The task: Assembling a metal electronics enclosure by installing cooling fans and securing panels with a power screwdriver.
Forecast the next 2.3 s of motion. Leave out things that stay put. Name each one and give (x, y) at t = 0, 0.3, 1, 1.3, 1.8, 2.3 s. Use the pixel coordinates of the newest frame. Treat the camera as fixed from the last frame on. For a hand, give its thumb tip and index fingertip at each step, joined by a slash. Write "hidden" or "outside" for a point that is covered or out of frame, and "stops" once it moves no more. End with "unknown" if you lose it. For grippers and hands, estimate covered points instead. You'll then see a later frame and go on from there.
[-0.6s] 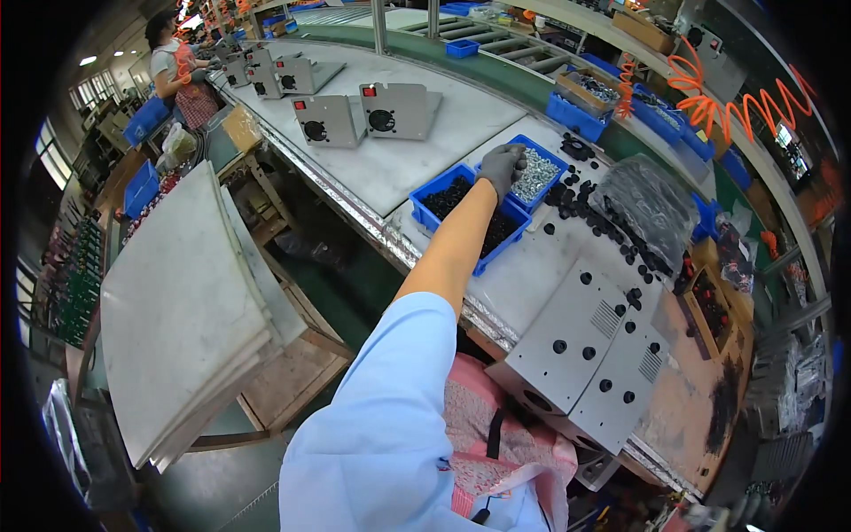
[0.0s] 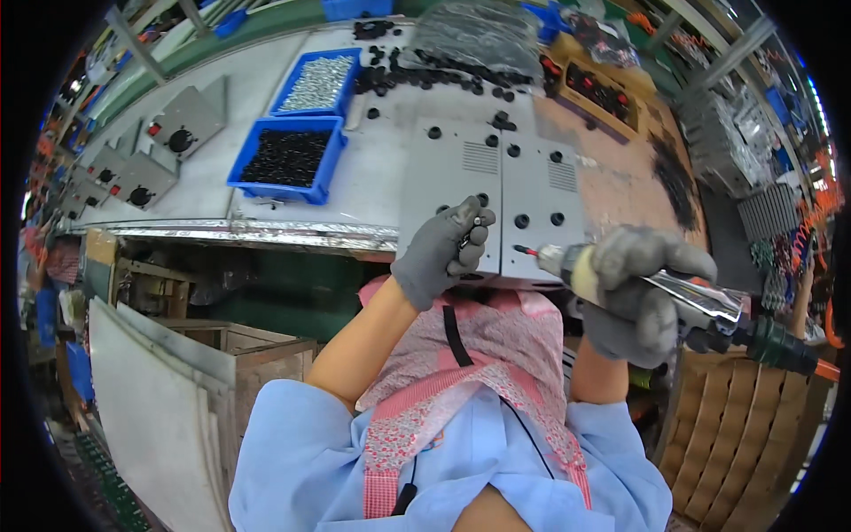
chrome pneumatic screwdriver: (675, 301) (651, 312) (619, 318) (644, 273) (579, 143) (472, 58)
small silver screw: hidden (499, 244) (488, 235) (477, 199) (448, 142) (421, 116)
left hand: (472, 198)/(485, 217) (491, 212)/(507, 245) (475, 207)/(497, 230) (437, 161)/(433, 151) (439, 137)/(428, 128) (437, 138)/(430, 130)
right hand: (660, 319)/(694, 246) (615, 335)/(650, 261) (592, 355)/(627, 271) (620, 291)/(665, 227) (522, 127)/(542, 92) (436, 64)/(438, 55)

